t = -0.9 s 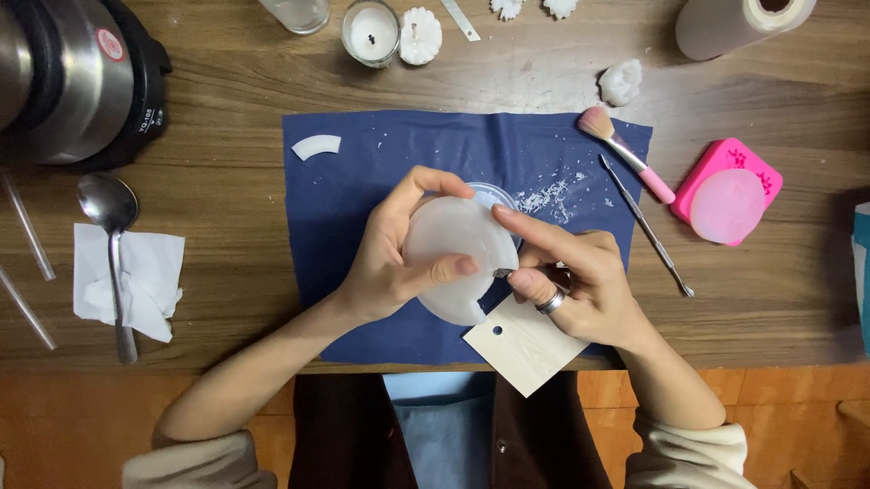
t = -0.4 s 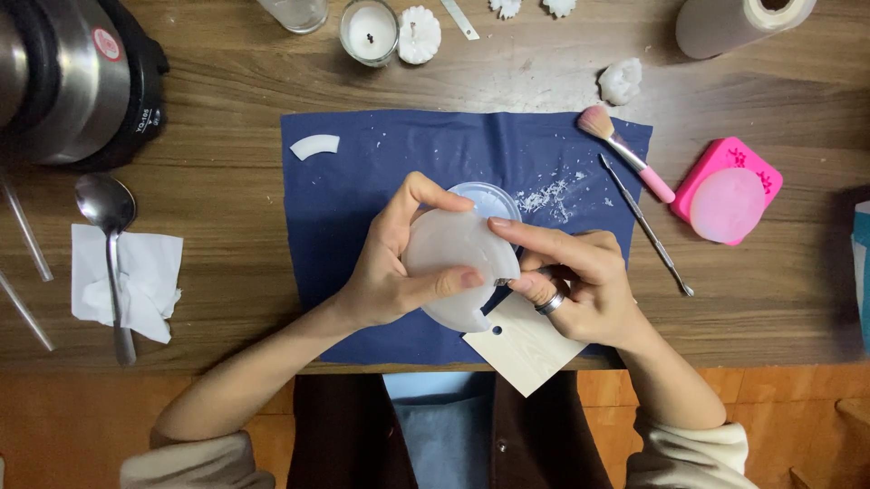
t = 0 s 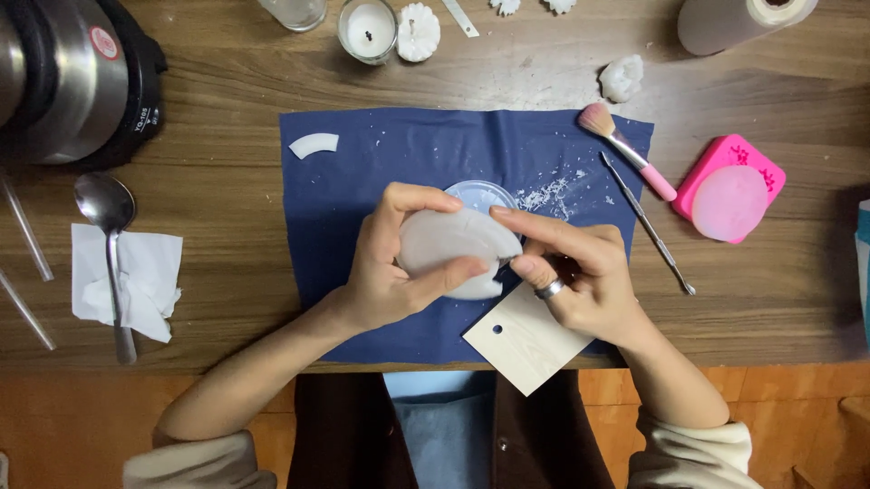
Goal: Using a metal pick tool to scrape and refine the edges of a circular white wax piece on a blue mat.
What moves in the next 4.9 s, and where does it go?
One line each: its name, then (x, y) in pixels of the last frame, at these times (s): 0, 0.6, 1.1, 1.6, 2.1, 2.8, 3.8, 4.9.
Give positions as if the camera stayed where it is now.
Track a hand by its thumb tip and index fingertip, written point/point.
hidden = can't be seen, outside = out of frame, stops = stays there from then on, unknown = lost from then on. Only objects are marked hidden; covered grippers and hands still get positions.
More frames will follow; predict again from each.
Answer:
circular white wax piece: (458, 250) (482, 228) (494, 215) (503, 219) (505, 223) (506, 218) (487, 233) (465, 213)
small metal scraping tool: (507, 261) hidden hidden hidden hidden hidden hidden (514, 204)
left hand: (473, 263)/(447, 205) (469, 223)/(496, 208) (464, 221)/(504, 204) (489, 232)/(516, 215) (515, 229)/(528, 209) (502, 203)/(528, 192) (479, 225)/(508, 200) (469, 215)/(478, 200)
right hand: (512, 255)/(499, 215) (518, 228)/(500, 193) (508, 224)/(501, 187) (516, 220)/(506, 188) (533, 220)/(523, 182) (519, 221)/(514, 188) (517, 225)/(504, 199) (518, 214)/(518, 203)

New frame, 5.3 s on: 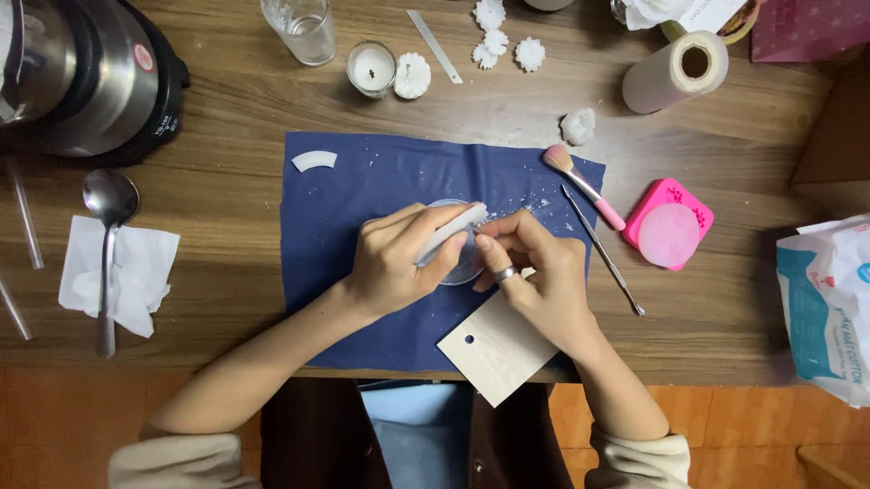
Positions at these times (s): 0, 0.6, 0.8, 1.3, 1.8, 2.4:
right hand: (480, 241)/(476, 240) (481, 247)/(476, 243) (484, 247)/(474, 243) (481, 244)/(469, 245) (475, 240)/(469, 244) (492, 244)/(471, 215)

